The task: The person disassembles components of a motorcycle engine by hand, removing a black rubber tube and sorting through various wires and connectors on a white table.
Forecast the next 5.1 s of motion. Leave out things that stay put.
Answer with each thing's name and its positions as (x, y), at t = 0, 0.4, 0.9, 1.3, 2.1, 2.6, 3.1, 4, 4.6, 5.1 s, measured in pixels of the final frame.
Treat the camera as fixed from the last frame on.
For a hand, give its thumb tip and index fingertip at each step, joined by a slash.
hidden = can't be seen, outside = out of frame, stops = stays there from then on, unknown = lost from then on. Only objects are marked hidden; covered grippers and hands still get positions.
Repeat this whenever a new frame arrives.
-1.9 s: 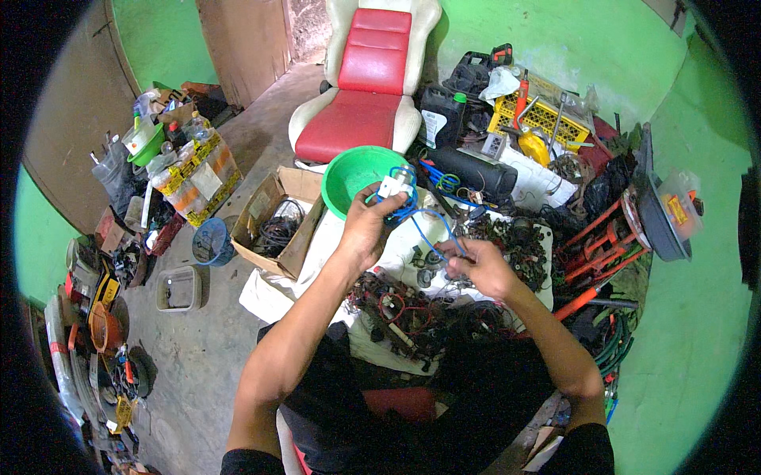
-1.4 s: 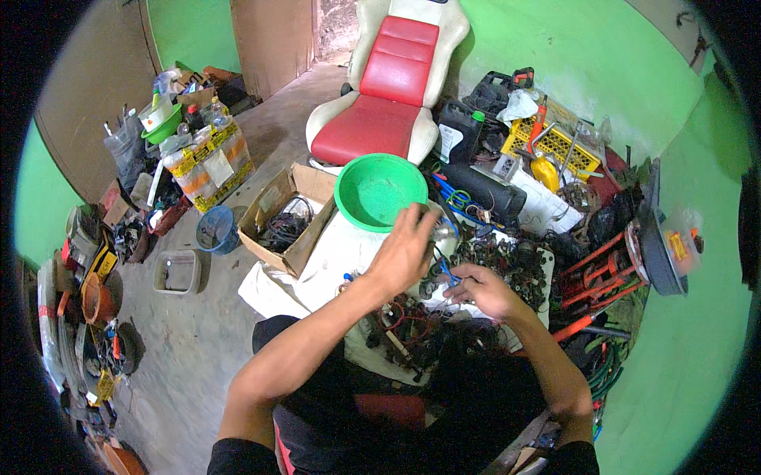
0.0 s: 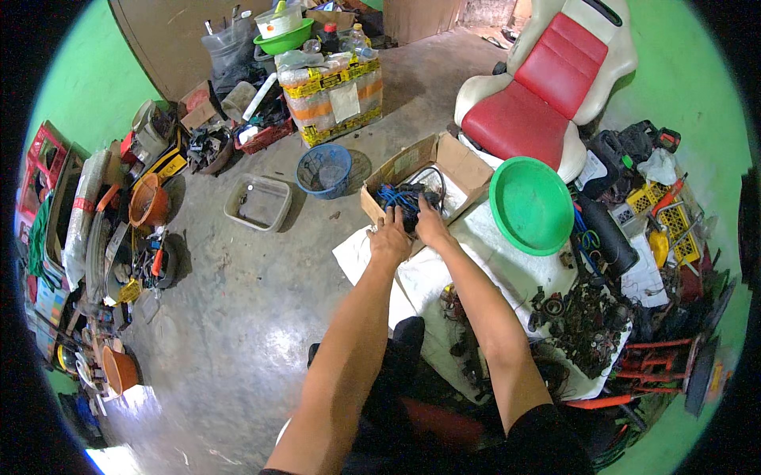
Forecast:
blue cable bundle with white plug: (396, 198) (374, 198) stops
coiled thick black cable: (540, 373) (540, 373) (540, 373) (540, 373) (541, 371) (542, 326) (605, 298) (600, 246) (602, 261) (607, 258)
left hand: (398, 244)/(388, 208) (425, 239)/(420, 214) (537, 288)/(545, 269) (529, 314)/(538, 297) (524, 312)/(530, 295) (547, 316)/(553, 296) (602, 274)/(592, 281) (586, 212)/(584, 233) (577, 217)/(584, 243) (597, 227)/(599, 247)
right hand: (414, 218)/(415, 193) (520, 257)/(510, 235) (577, 317)/(581, 307) (568, 324)/(575, 302) (531, 374)/(558, 358) (547, 338)/(554, 332) (624, 302)/(612, 294) (594, 314)/(580, 287) (603, 321)/(608, 285) (595, 295)/(607, 275)

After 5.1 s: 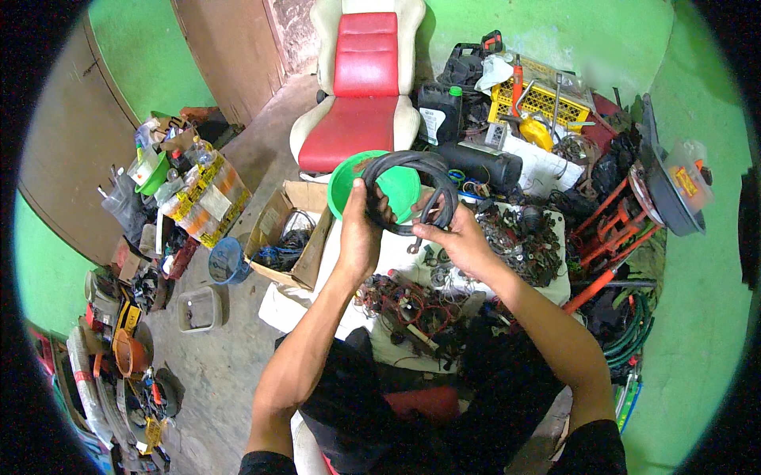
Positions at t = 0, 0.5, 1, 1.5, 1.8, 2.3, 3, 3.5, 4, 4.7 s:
coiled thick black cable: (408, 192) (373, 254) (293, 240) stops
looped red wire: (411, 308) (411, 308) (411, 308) (411, 308) (411, 308) (403, 307) (388, 240) (386, 185) (401, 193) (433, 176)
left hand: (356, 181)/(380, 192) (346, 245)/(347, 255) (294, 252)/(292, 251) (351, 264)/(355, 263) (360, 268)/(364, 268) (376, 272)/(374, 269) (378, 223)/(375, 229) (362, 178)/(372, 178) (372, 167)/(383, 175) (418, 184)/(418, 178)
right hand: (415, 229)/(420, 205) (377, 257)/(376, 257) (311, 242)/(314, 237) (430, 313)/(420, 294) (440, 317)/(432, 306) (409, 294)/(405, 285) (422, 232)/(427, 236) (501, 171)/(497, 187) (503, 181)/(493, 190) (455, 182)/(450, 185)

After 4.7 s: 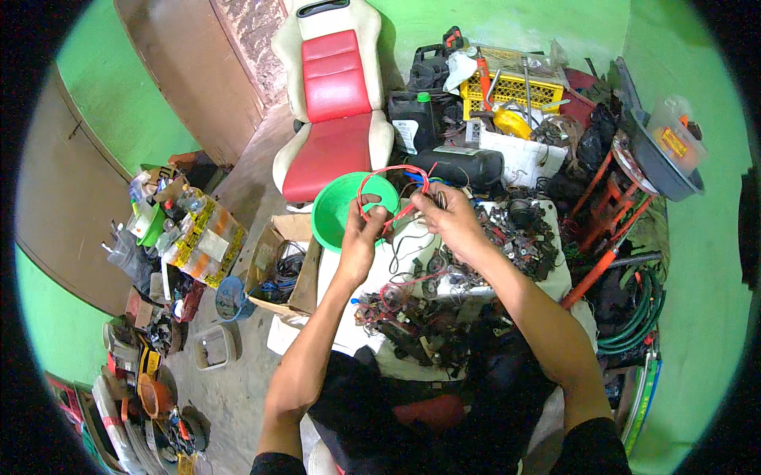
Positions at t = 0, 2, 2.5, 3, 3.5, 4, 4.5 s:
looped red wire: (392, 195) (389, 220) (388, 221) (392, 226) (391, 239) (367, 237) (401, 252)
left hand: (375, 208)/(376, 200) (351, 204)/(366, 197) (389, 225)/(396, 212) (369, 211)/(380, 207) (371, 221)/(382, 230) (345, 221)/(350, 231) (373, 241)/(381, 247)
right hand: (411, 198)/(409, 201) (410, 231)/(421, 219) (416, 213)/(420, 215) (400, 219)/(412, 217) (401, 223)/(404, 219) (416, 247)/(414, 237) (403, 232)/(400, 228)

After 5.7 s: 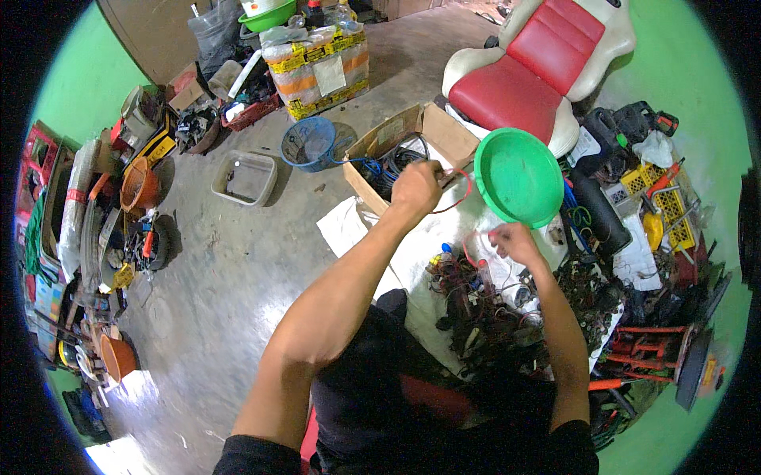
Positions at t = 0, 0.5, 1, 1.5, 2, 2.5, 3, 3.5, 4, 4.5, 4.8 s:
looped red wire: (448, 190) (400, 177) (423, 161) stops
long thin brown wire: hidden hidden hidden (477, 306) (517, 271) (604, 269) (628, 263) (612, 256) (559, 235) (611, 261) (615, 261)
left hand: (437, 177)/(436, 170) (372, 168)/(369, 169) (419, 180)/(408, 161) (442, 223)/(449, 197) (475, 247)/(490, 226) (523, 280)/(521, 279) (541, 215)/(536, 208) (564, 207)/(537, 199) (559, 172)/(536, 188) (615, 240)/(602, 244) (605, 258)/(600, 232)
right hand: (493, 238)/(493, 240) (424, 171)/(415, 179) (450, 208)/(457, 191) (465, 319)/(472, 295) (518, 276)/(514, 265) (632, 260)/(635, 248) (680, 309)/(682, 303) (645, 312)/(647, 304) (636, 294)/(614, 304) (661, 277)/(651, 274) (643, 277)/(632, 273)

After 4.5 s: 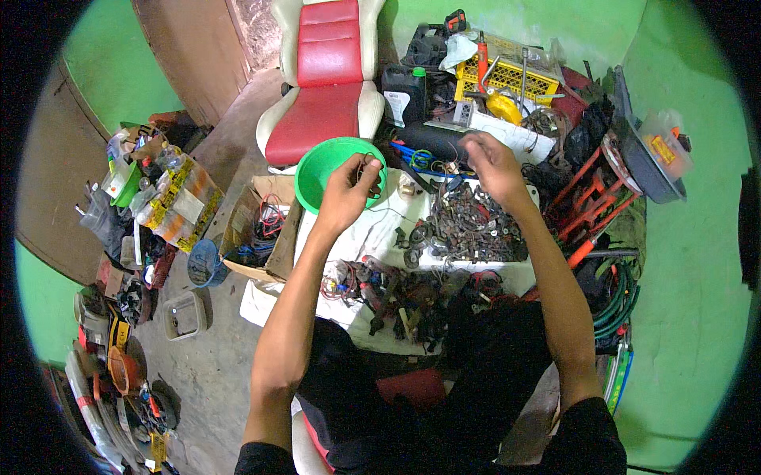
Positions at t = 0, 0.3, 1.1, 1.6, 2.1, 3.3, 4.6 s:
long thin brown wire: (398, 178) (405, 175) (418, 158) (431, 202) (406, 196) (356, 198) (404, 185)
left hand: (378, 164)/(379, 175) (399, 180)/(382, 167) (333, 176)/(332, 182) (301, 202)/(293, 202) (377, 210)/(371, 207) (326, 196)/(328, 200) (405, 184)/(405, 192)
right hand: (470, 142)/(464, 148) (433, 161)/(431, 168) (513, 143)/(507, 151) (592, 191)/(589, 192) (475, 172)/(464, 170) (583, 178)/(580, 178) (421, 173)/(418, 178)

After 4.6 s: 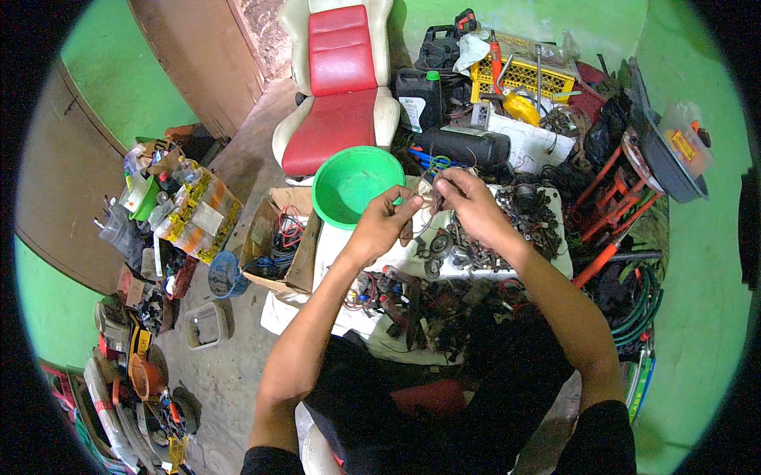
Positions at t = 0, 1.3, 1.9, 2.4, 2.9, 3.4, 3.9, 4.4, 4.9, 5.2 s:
long thin brown wire: (419, 197) (383, 187) (408, 211) (398, 210) (404, 205) (405, 211) (406, 221) (387, 206) (399, 211) (404, 205)
left hand: (419, 197)/(420, 204) (368, 179)/(369, 192) (410, 207)/(388, 208) (409, 208)/(398, 197) (414, 205)/(403, 186) (419, 216)/(409, 192) (418, 229)/(412, 205) (395, 198)/(394, 192) (406, 203)/(406, 196) (412, 209)/(409, 192)
right hand: (436, 184)/(433, 189) (435, 214)/(432, 217) (420, 228)/(421, 226) (420, 223)/(425, 219) (426, 225)/(426, 212) (427, 238)/(429, 225) (423, 246)/(434, 236) (426, 229)/(416, 211) (428, 234)/(432, 231) (427, 230)/(426, 226)

